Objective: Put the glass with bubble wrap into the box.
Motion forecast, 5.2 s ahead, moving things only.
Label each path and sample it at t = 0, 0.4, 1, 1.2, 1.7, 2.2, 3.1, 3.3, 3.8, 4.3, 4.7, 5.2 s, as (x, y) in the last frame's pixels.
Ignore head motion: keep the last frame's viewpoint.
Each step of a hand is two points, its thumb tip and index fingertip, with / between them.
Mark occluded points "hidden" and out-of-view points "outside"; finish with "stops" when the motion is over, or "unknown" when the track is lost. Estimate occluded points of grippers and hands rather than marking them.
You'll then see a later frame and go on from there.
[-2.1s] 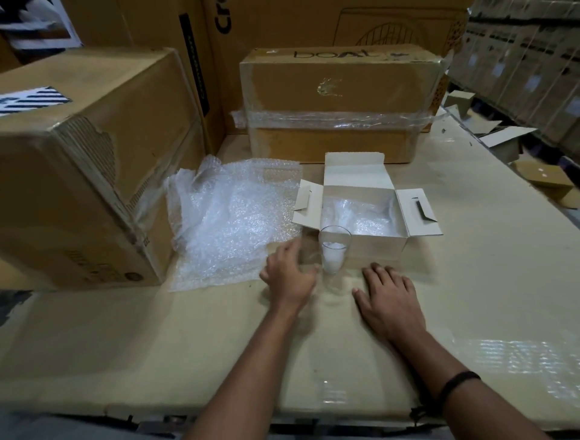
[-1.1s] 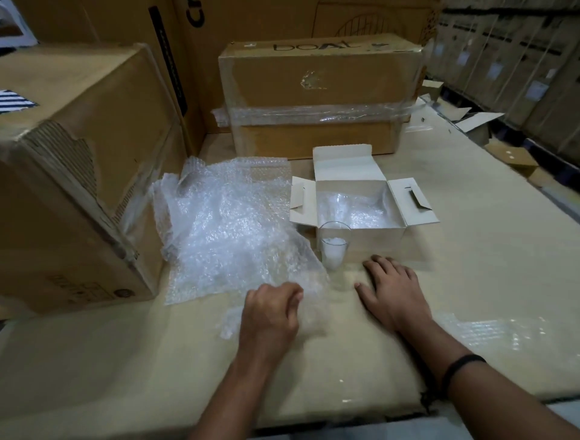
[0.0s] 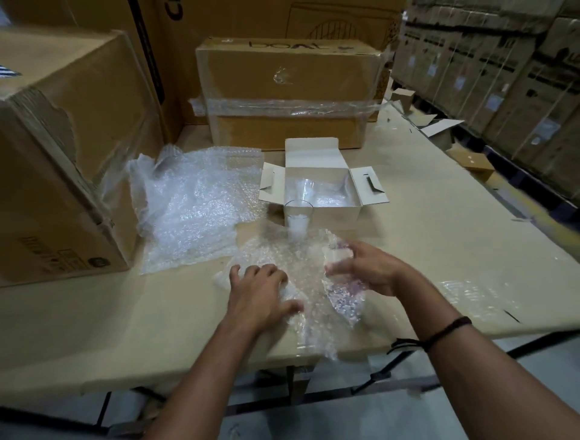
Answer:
small bubble wrap sheet: (304, 281) (314, 277) (316, 289) (321, 299) (327, 297) (339, 283) (324, 282) (325, 278) (334, 284) (325, 288) (317, 276) (312, 274)
left hand: (306, 299)/(287, 276) (271, 285)/(264, 276) (258, 304)/(275, 281) (262, 310)/(278, 286) (285, 314)/(299, 295) (337, 337)/(319, 306) (317, 301)/(299, 283) (310, 322)/(321, 297) (331, 314)/(324, 308) (322, 302)/(308, 287) (290, 283)/(299, 273) (298, 278)/(306, 276)
right hand: (326, 269)/(328, 255) (346, 260)/(351, 229) (312, 244)/(319, 261) (291, 263)/(291, 260) (270, 267)/(280, 242) (338, 252)/(348, 244) (315, 256)/(309, 253) (325, 255)/(320, 248) (338, 273)/(306, 266) (331, 308)/(323, 270) (332, 271)/(322, 266) (325, 277)/(318, 260)

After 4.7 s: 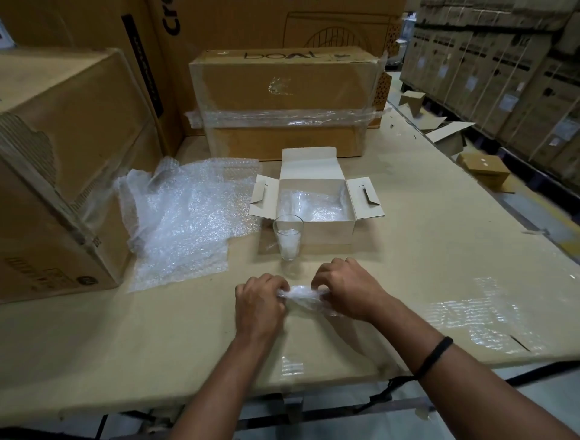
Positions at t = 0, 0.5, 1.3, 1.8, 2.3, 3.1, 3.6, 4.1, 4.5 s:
clear drinking glass: (289, 239) (289, 239) (288, 237) (291, 248) (291, 252) (290, 247) stops
small bubble wrap sheet: (305, 297) (301, 295) (326, 198) (280, 241) (277, 230) (287, 236) stops
left hand: (278, 303)/(288, 293) (287, 298)/(296, 295) (304, 254)/(284, 241) (299, 258)/(286, 248) (302, 260)/(287, 254) (301, 256)/(289, 247) stops
right hand: (323, 290)/(313, 285) (316, 297)/(309, 278) (325, 204)/(326, 198) (309, 228)/(287, 226) (299, 233)/(300, 234) (305, 247)/(291, 245) (310, 241)/(274, 228) (300, 227)/(287, 222) (300, 233)/(284, 238)

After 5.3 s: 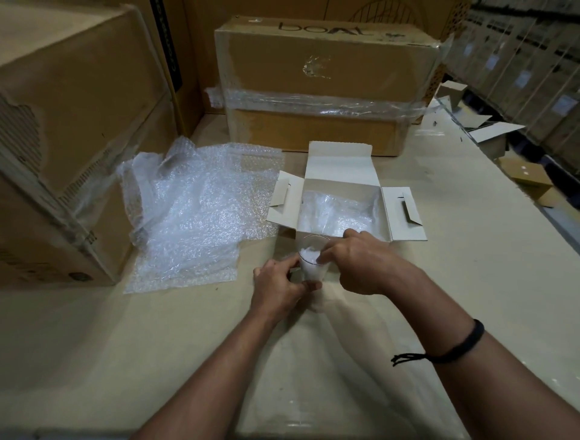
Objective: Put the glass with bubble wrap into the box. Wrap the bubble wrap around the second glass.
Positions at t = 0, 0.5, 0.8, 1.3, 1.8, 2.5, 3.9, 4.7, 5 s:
clear drinking glass: (313, 267) (314, 266) (313, 265) (312, 263) (317, 257) (364, 192) (361, 220) stops
small bubble wrap sheet: (311, 259) (314, 259) (312, 258) (312, 256) (317, 251) (364, 188) (360, 221) stops
bubble wrap sheet: hidden hidden hidden hidden hidden (206, 208) (206, 208) (199, 205) (208, 237)
left hand: (323, 279)/(310, 261) (323, 280)/(310, 260) (323, 280)/(311, 259) (321, 281)/(306, 268) (323, 286)/(311, 252) (315, 278)/(309, 274) (314, 276)/(311, 276) (203, 217)/(205, 218) (215, 252)/(214, 259)
right hand: (345, 263)/(310, 255) (342, 256)/(308, 244) (347, 273)/(315, 255) (315, 265)/(319, 229) (325, 244)/(328, 239) (367, 192)/(371, 175) (364, 218)/(359, 204) (286, 288)/(298, 267) (286, 288)/(299, 264)

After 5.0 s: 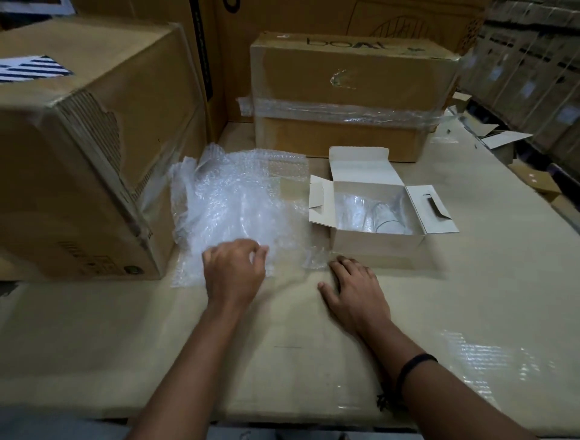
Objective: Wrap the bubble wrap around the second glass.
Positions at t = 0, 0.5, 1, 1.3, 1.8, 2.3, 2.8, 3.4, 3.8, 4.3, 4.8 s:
bubble wrap sheet: (261, 231) (271, 293) (361, 310) (365, 309) (359, 314) (363, 312) (358, 313) (398, 322) (420, 323) (402, 322) (402, 324)
left hand: (262, 247)/(259, 254) (266, 313)/(264, 316) (330, 323)/(324, 323) (317, 302)/(311, 287) (283, 300)/(286, 300) (283, 303)/(278, 292) (290, 293)/(273, 278) (340, 350)/(354, 305) (391, 358)/(389, 335) (370, 326)/(335, 299) (365, 336)/(353, 320)
right hand: (324, 283)/(333, 261) (337, 287)/(335, 283) (413, 350)/(411, 330) (385, 316)/(399, 282) (373, 300)/(384, 276) (335, 298)/(342, 266) (373, 316)/(382, 285) (379, 269)/(381, 256) (416, 282)/(438, 260) (394, 308)/(396, 280) (358, 281)/(360, 252)

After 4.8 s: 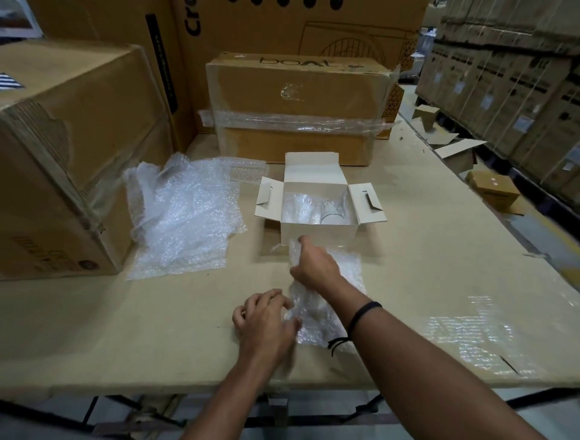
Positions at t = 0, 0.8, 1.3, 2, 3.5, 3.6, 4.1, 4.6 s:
bubble wrap sheet: (324, 298) (324, 282) (290, 282) (292, 274) (319, 190) (318, 190) (317, 192) (311, 194)
left hand: (299, 313)/(290, 300) (325, 334)/(309, 314) (267, 311)/(264, 305) (264, 306)/(271, 280) (299, 184)/(303, 175) (304, 186)/(310, 179) (296, 187)/(299, 185) (297, 192)/(299, 189)
right hand: (298, 267)/(302, 242) (368, 272)/(360, 253) (306, 259)/(303, 235) (326, 275)/(309, 257) (339, 187)/(328, 176) (338, 190)/(325, 187) (341, 193)/(339, 197) (328, 199)/(328, 201)

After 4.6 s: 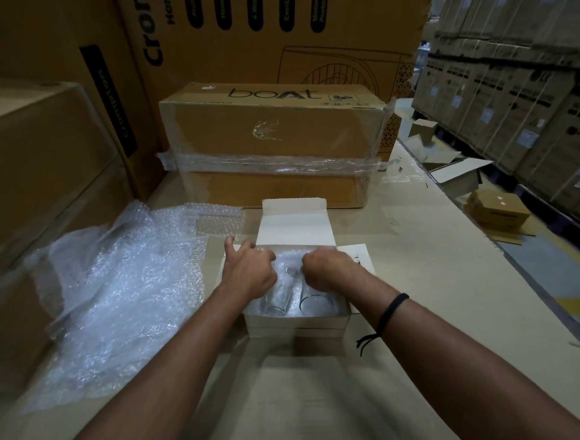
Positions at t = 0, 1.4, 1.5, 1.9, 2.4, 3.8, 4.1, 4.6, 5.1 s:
large bubble wrap sheet: (122, 292) (126, 289) (123, 289) (115, 310) (108, 323) (274, 406) (276, 401) outside outside
left hand: (269, 263)/(274, 255) (148, 333)/(150, 319) (138, 324)/(143, 331) (148, 375)/(152, 336) (143, 368)/(148, 370) (221, 388)/(202, 353) (195, 382)/(178, 352) outside/(305, 436) outside/(271, 422)
right hand: (310, 268)/(311, 269) (268, 404)/(286, 378) (266, 405)/(289, 378) (268, 399)/(288, 367) (269, 399)/(289, 367) (293, 439)/(306, 369) outside/(304, 374) (340, 310)/(306, 324) (316, 328)/(304, 322)

